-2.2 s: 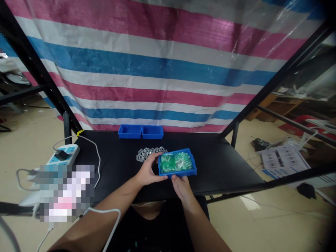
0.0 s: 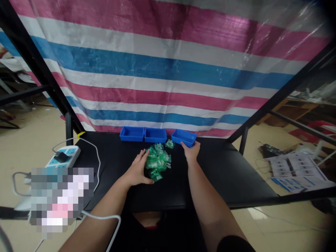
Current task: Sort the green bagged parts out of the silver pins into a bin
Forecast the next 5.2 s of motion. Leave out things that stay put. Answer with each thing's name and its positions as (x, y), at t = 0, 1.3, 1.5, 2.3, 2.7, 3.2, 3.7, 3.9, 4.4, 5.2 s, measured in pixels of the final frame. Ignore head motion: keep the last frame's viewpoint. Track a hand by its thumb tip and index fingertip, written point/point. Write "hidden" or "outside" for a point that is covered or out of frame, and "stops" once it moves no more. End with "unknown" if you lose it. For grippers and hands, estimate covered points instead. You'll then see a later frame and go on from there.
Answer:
blue plastic bin: (184, 138) (179, 140) (178, 139) (177, 137) stops
small green bagged part: (156, 176) (156, 176) (156, 176) (156, 176) (156, 176) (156, 176) (156, 176) (156, 173) (153, 171) (139, 156)
right hand: (182, 142)/(193, 140) (185, 147)/(188, 142) (185, 147)/(187, 142) (184, 147)/(185, 139) (182, 148)/(183, 142) (177, 150)/(178, 140) (178, 150)/(177, 142) (179, 149)/(183, 138) (178, 148)/(181, 138) (183, 151)/(183, 149)

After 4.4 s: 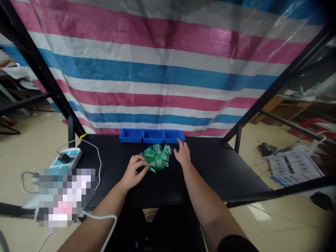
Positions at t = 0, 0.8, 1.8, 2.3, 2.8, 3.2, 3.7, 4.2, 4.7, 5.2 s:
small green bagged part: (152, 169) (138, 155) (131, 149) (147, 154) hidden hidden hidden hidden hidden hidden
small green bagged part: hidden hidden hidden hidden (167, 150) (174, 146) (172, 136) stops
left hand: (147, 167)/(149, 166) (138, 157)/(132, 152) (128, 152)/(127, 149) (148, 168)/(149, 159) (151, 173)/(156, 161) (147, 164)/(149, 155) (146, 163)/(148, 157) (145, 163)/(148, 159) stops
right hand: (176, 148)/(178, 138) (180, 150)/(180, 148) (185, 149)/(185, 148) (159, 163)/(155, 154) (165, 157)/(161, 151) (176, 148)/(178, 148) (175, 139)/(177, 140) unknown

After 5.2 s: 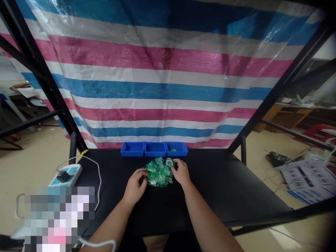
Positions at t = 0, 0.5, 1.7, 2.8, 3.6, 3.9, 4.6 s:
small green bagged part: (170, 163) (170, 163) (170, 162) (172, 149) stops
small green bagged part: hidden hidden hidden (167, 161) (175, 160) (175, 160) (173, 161)

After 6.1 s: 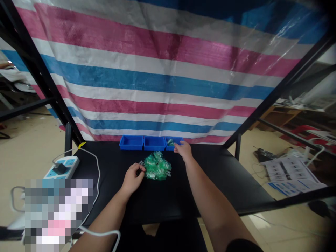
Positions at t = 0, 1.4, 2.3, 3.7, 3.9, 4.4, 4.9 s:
small green bagged part: hidden (164, 165) (172, 159) (174, 144) stops
small green bagged part: hidden hidden hidden hidden hidden (163, 163) (173, 157)
right hand: (172, 142)/(177, 141) (170, 166)/(168, 165) (178, 161)/(177, 160) (172, 154)/(175, 156) (166, 161)/(167, 160) (166, 162)/(166, 162) (177, 157)/(176, 158)

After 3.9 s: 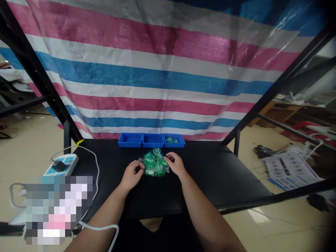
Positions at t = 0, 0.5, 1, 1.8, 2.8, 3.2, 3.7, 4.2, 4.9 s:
small green bagged part: hidden (163, 160) (172, 153) (180, 153) (176, 152) (184, 141) (177, 141) stops
small green bagged part: hidden hidden hidden hidden hidden hidden hidden (164, 163) (177, 151)
right hand: (165, 158)/(166, 156) (165, 159)/(165, 159) (176, 154)/(175, 155) (181, 154)/(184, 152) (178, 154)/(181, 151) (184, 145)/(184, 144) (176, 145)/(180, 149) (167, 162)/(166, 157) (181, 151)/(180, 152)

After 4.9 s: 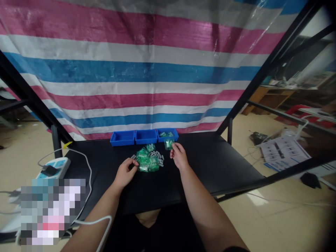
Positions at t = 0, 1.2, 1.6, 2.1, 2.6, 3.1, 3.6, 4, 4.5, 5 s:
small green bagged part: (169, 144) (168, 144) (167, 144) (174, 132) (167, 134) stops
small green bagged part: (151, 148) (151, 148) (151, 148) (151, 148) (151, 148) (150, 148) (165, 142) (164, 143) (162, 148) (165, 142)
right hand: (172, 144)/(173, 145) (170, 147)/(173, 144) (170, 146)/(171, 145) (175, 134)/(177, 134) (163, 144)/(167, 145) (154, 149)/(150, 145) (169, 143)/(170, 145) (166, 144)/(168, 143) (166, 146)/(167, 145) (167, 143)/(168, 145)

